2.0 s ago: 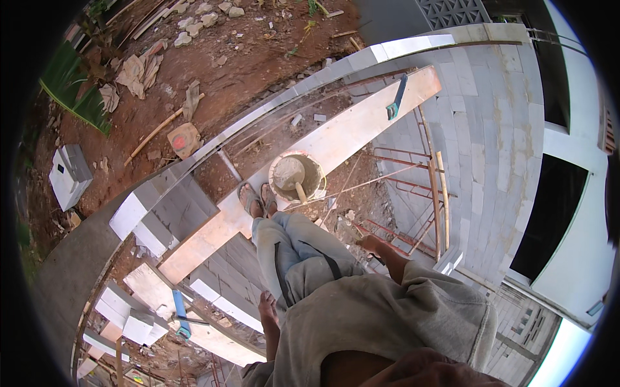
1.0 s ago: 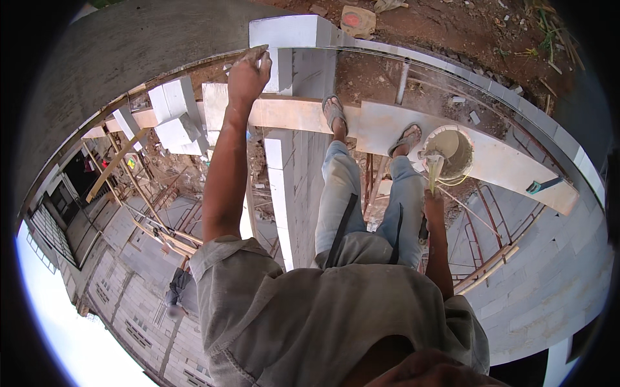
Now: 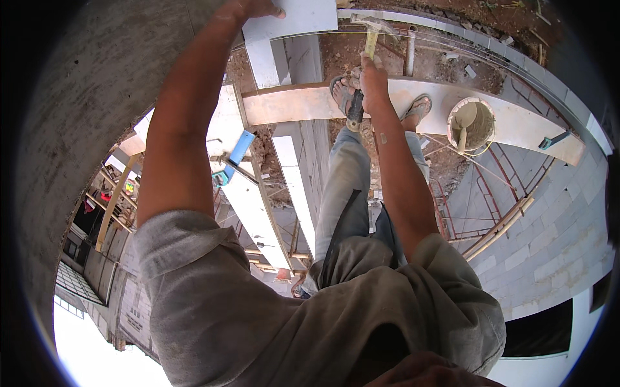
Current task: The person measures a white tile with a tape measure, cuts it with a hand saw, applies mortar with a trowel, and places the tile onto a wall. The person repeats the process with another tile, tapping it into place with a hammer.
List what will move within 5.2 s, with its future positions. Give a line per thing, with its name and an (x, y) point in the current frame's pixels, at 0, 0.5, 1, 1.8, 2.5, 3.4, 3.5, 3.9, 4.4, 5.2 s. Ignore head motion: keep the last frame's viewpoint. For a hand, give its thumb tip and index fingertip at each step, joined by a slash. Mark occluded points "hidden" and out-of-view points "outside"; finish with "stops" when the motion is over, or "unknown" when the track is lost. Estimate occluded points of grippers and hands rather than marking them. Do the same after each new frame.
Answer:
claw hammer with yellow and black handle: (368, 56) (358, 56) (361, 55) (361, 55) (359, 55) (369, 48) (363, 46) (373, 48) (366, 45) (383, 49)
left hand: (279, 14)/(281, 3) (282, 15)/(287, 3) (277, 16)/(282, 2) (281, 17)/(284, 1) (281, 15)/(286, 2) (295, 20)/outside (290, 19)/outside (295, 19)/outside (300, 18)/outside (301, 17)/outside
right hand: (362, 55)/(359, 59) (355, 53)/(353, 62) (355, 54)/(354, 60) (356, 53)/(354, 57) (355, 54)/(352, 57) (366, 47)/(359, 44) (365, 46)/(358, 42) (368, 44)/(360, 40) (368, 43)/(360, 42) (374, 48)/(379, 39)

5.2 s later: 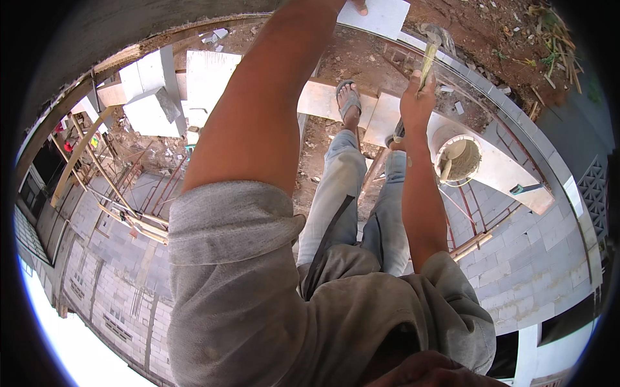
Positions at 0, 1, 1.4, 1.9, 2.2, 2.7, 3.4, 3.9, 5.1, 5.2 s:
claw hammer with yellow and black handle: (424, 74) (421, 118) (455, 147) (446, 21) (442, 23) (436, 25) (497, 142) (426, 79) (418, 144) (421, 170)
left hand: (358, 13)/outside (357, 15)/outside (360, 15)/outside (361, 16)/outside (361, 14)/outside (362, 14)/outside outside outside outside outside
right hand: (419, 70)/(423, 63) (420, 102)/(419, 101) (446, 157)/(451, 147) (443, 27)/(452, 19) (439, 29)/(448, 20) (433, 33)/(445, 31) (482, 146)/(475, 142) (421, 75)/(414, 81) (417, 139)/(411, 147) (418, 176)/(425, 177)

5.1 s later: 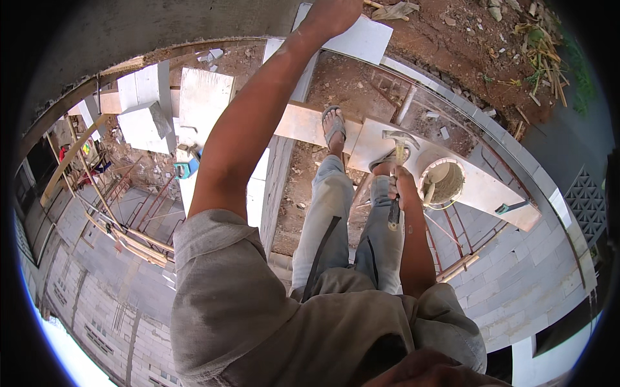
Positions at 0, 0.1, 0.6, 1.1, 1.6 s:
claw hammer with yellow and black handle: (398, 166) (401, 192) (391, 217) (389, 217) (400, 137)
left hand: outside (314, 17)/(367, 25) (342, 213)/(315, 197) (338, 203)/(315, 194) (324, 92)/(312, 63)
right hand: (397, 162)/(391, 171) (398, 199)/(406, 199) (385, 223)/(397, 226) (383, 223)/(395, 226) (397, 138)/(393, 146)

